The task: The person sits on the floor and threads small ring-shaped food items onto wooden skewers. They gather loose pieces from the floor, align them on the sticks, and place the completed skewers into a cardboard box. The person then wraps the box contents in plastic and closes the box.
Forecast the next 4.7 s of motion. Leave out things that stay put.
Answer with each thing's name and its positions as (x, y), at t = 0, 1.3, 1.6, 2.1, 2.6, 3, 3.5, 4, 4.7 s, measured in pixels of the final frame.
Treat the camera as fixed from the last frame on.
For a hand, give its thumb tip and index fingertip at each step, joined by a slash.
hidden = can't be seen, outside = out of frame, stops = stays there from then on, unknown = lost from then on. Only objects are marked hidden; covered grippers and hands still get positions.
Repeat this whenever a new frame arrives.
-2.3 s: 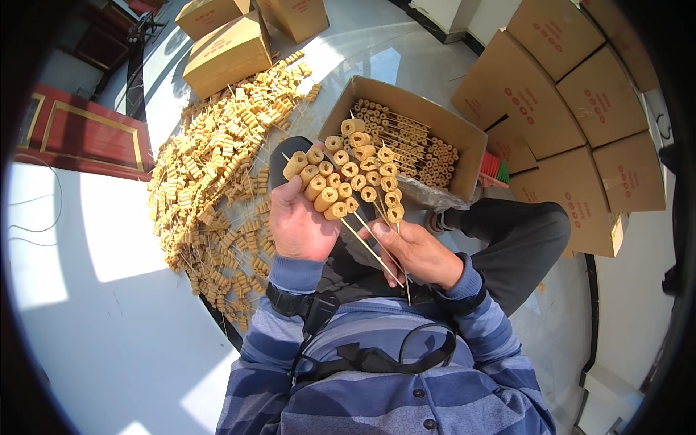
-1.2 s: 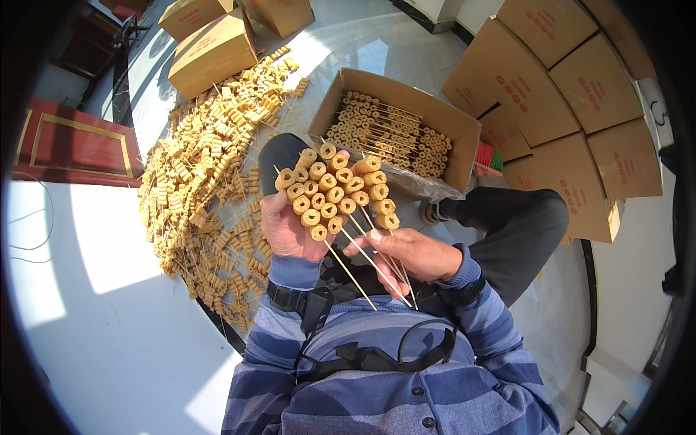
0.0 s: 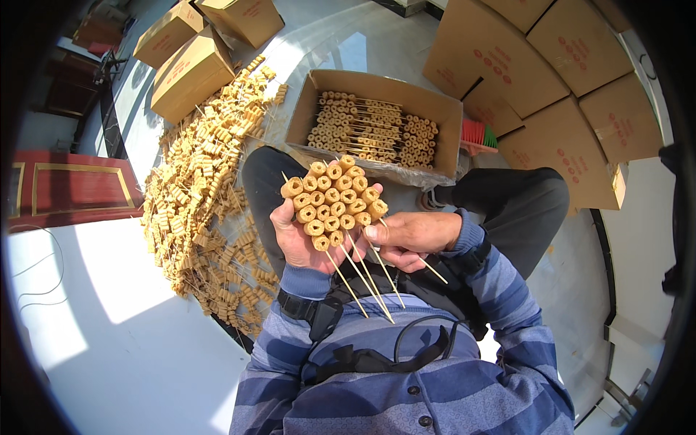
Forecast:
bunch of food-ring skewers: (333, 204) (416, 144) (423, 103) (422, 151) (421, 160) (421, 162) (420, 162) (414, 150) (414, 150)
left hand: (284, 198)/(344, 162) (390, 147)/(394, 139) (411, 129)/(402, 80) (408, 175)/(424, 142) (411, 183)/(421, 149) (411, 182)/(421, 150) (414, 170)/(426, 152) (389, 152)/(396, 131) (397, 164)/(407, 144)
right hand: (368, 226)/(383, 268) (398, 179)/(416, 137) (405, 201)/(429, 142) (412, 193)/(424, 153) (413, 195)/(423, 154) (409, 194)/(416, 159) (404, 193)/(403, 173) (397, 201)/(397, 182) (388, 206)/(388, 187)

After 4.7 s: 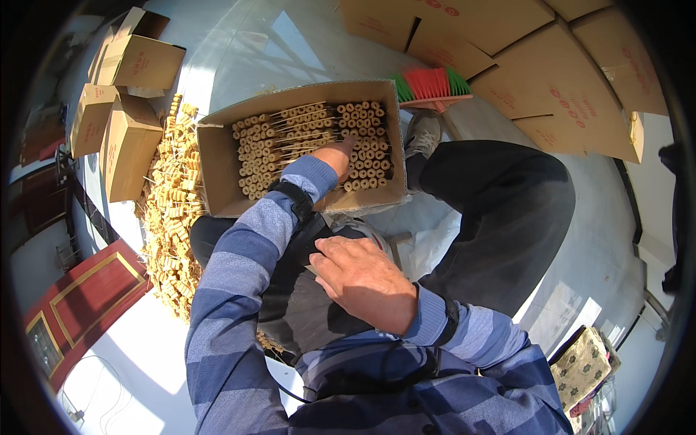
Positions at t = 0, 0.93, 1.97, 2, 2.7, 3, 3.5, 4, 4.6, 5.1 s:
bunch of food-ring skewers: hidden hidden hidden hidden (222, 367) (231, 366) (245, 352) (214, 323) (218, 281) (213, 239)
left hand: (347, 170)/(352, 138) (264, 315)/(265, 315) (283, 291)/(282, 292) (284, 293)/(281, 293) (202, 371)/(207, 366) (209, 383)/(218, 372) (226, 362)/(237, 350) (253, 359)/(238, 355) (288, 347)/(278, 342) (313, 281)/(302, 282)
right hand: (325, 277)/(318, 255) (268, 265)/(270, 256) (292, 262)/(293, 253) (291, 263)/(292, 254) (245, 350)/(262, 343) (215, 356)/(217, 336) (194, 309)/(197, 303) (233, 318)/(235, 330) (251, 295)/(257, 296) (244, 272)/(257, 271)

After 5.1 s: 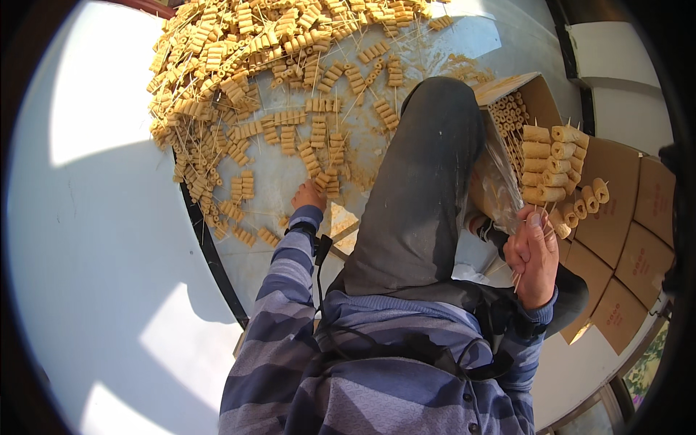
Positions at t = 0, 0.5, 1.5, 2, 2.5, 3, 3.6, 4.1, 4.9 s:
bunch of food-ring skewers: (556, 174) (533, 161) (536, 238) (535, 235) (531, 242) (521, 242) (526, 237) (530, 242) (525, 234)
left hand: (323, 196)/(311, 185) (274, 180)/(265, 162) (533, 266)/(523, 200) (537, 218)/(531, 206) (541, 226)/(549, 200) (532, 210)/(537, 188) (542, 235)/(542, 177) (548, 262)/(553, 203) (522, 237)/(532, 203)
right hand: (539, 213)/(520, 212) (515, 205)/(488, 208) (513, 272)/(490, 275) (520, 270)/(494, 263) (515, 272)/(509, 252) (515, 272)/(497, 267) (522, 271)/(521, 261) (515, 264)/(536, 244) (511, 265)/(532, 241)

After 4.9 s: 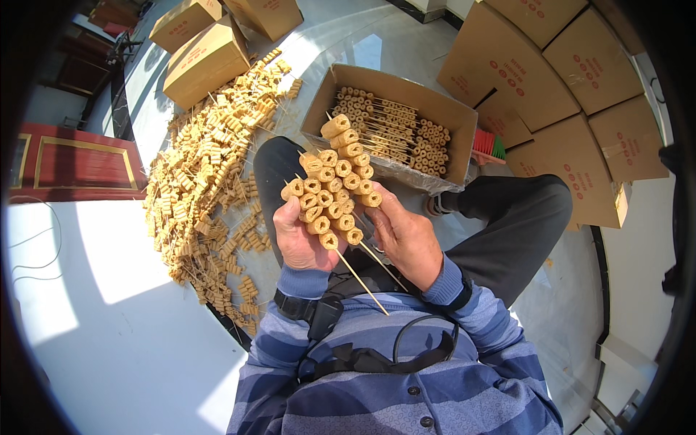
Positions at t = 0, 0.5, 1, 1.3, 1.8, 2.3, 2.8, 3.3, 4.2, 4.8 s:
bunch of food-ring skewers: (334, 187) (326, 186) (332, 186) (333, 185) (331, 194) (334, 198) (330, 200) (332, 200) (353, 204) (370, 182)
left hand: (284, 197)/(324, 163) (280, 194)/(320, 165) (289, 188)/(325, 165) (286, 189)/(325, 167) (284, 195)/(324, 171) (294, 187)/(322, 167) (287, 189)/(323, 170) (290, 189)/(338, 159) (319, 178)/(357, 158) (347, 160)/(383, 149)
right hand: (372, 216)/(372, 183) (370, 210)/(364, 191) (364, 210)/(363, 200) (369, 207)/(363, 205) (370, 210)/(356, 225) (376, 221)/(377, 228) (383, 211)/(368, 224) (381, 225)/(364, 254) (365, 170)/(358, 151) (358, 236)/(404, 149)

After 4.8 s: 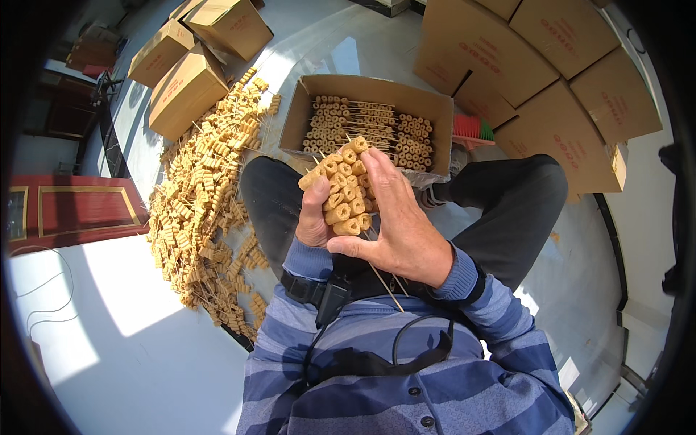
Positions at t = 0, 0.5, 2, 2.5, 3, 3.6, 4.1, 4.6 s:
bunch of food-ring skewers: (343, 190) (360, 170) (413, 131) stops
left hand: (315, 173)/(354, 155) (351, 178)/(366, 152) (408, 152)/(426, 114) (402, 140)/(409, 123) (406, 137)/(412, 127) (394, 117)/(393, 99) (225, 290)/(226, 288) (302, 258)/(295, 259)
right hand: (337, 244)/(370, 151) (357, 203)/(384, 145) (403, 208)/(406, 183) (401, 207)/(400, 190) (396, 211)/(397, 192) (392, 222)/(392, 206) (366, 232)/(363, 220) (364, 232)/(363, 222)

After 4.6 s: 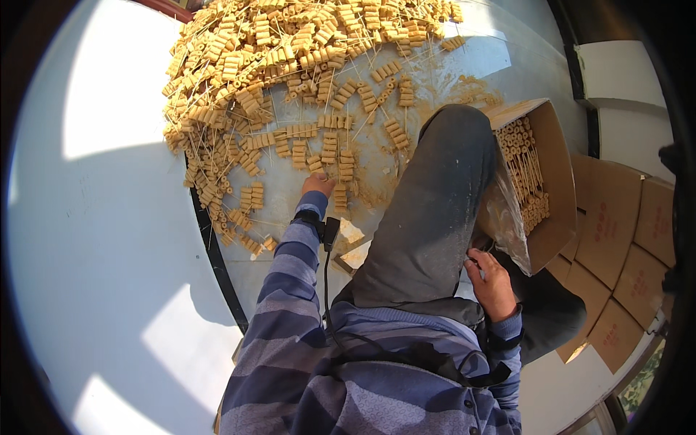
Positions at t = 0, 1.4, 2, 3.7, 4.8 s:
bunch of food-ring skewers: hidden (325, 169) (330, 180) (505, 218) (547, 218)
left hand: (333, 183)/(322, 176) (337, 183)/(312, 160) (341, 187)/(320, 166) (304, 160)/(284, 151) (285, 208)/(275, 199)
right hand: (469, 265)/(471, 253) (466, 265)/(468, 253) (477, 263)/(479, 249) (512, 265)/(515, 248) (515, 249)/(497, 240)

